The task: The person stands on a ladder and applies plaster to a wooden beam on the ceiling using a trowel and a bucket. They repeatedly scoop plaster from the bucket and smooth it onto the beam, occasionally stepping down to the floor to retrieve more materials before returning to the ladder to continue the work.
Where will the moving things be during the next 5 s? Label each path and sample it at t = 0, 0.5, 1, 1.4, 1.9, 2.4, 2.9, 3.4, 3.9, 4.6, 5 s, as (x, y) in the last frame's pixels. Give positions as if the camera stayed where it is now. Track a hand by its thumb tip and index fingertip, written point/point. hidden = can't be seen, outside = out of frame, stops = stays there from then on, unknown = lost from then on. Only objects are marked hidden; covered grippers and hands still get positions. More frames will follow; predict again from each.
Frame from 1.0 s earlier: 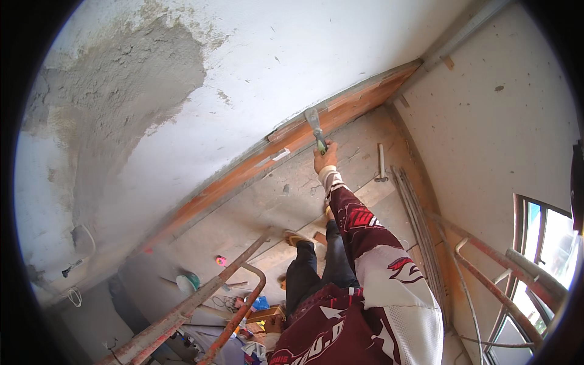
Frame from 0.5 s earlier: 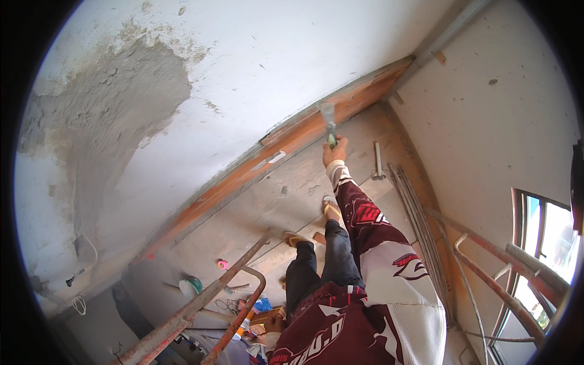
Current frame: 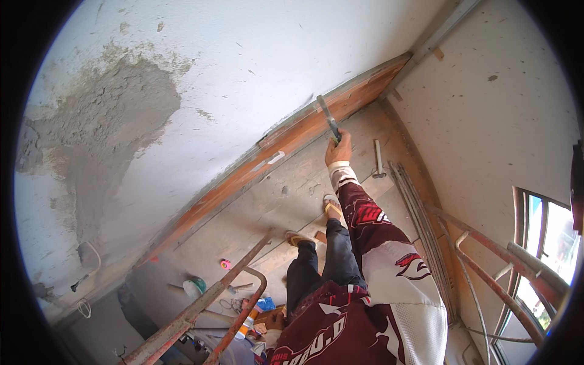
green-handled putty knife: (330, 120) (325, 123) (331, 121) (321, 126) (305, 134) (375, 93) (344, 104) (305, 131) (301, 139) (276, 156) (284, 146)
left hand: (282, 313)/(281, 313) (281, 311)/(281, 312) (278, 310)/(279, 312) (280, 311)/(280, 312) (279, 312)/(279, 312) (279, 312)/(278, 312) (277, 313)/(277, 313) (283, 314)/(282, 315) (289, 316)/(289, 317) (293, 319)/(294, 320) (295, 318)/(296, 318)
right hand: (332, 140)/(340, 130) (332, 141)/(336, 131) (329, 140)/(339, 132) (316, 143)/(327, 137) (310, 151)/(320, 142) (365, 105)/(378, 106) (336, 118)/(350, 115) (294, 149)/(308, 144) (291, 156)/(304, 150) (279, 175)/(287, 164) (295, 160)/(298, 153)

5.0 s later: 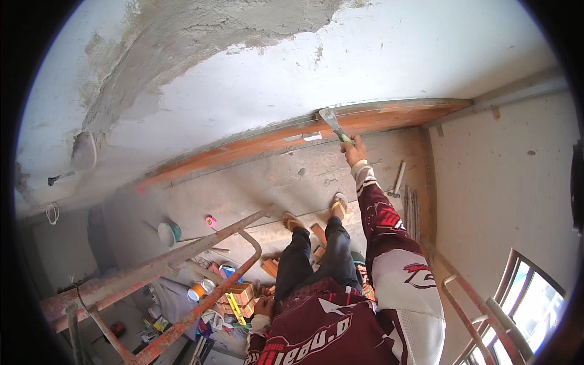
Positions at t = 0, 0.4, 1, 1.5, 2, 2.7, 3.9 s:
green-handled putty knife: (337, 128) (309, 145) (318, 134) (320, 136) (322, 134) (315, 137) (254, 212)
left hand: (272, 299)/(271, 298) (273, 299)/(272, 299) (280, 310)/(280, 312) (276, 309)/(277, 310) (268, 308)/(268, 309) (271, 316)/(272, 316) (261, 310)/(262, 310)
right hand: (341, 145)/(346, 140) (312, 159)/(322, 151) (320, 143)/(329, 140) (325, 146)/(333, 142) (321, 146)/(331, 143) (309, 149)/(315, 148) (260, 215)/(262, 205)

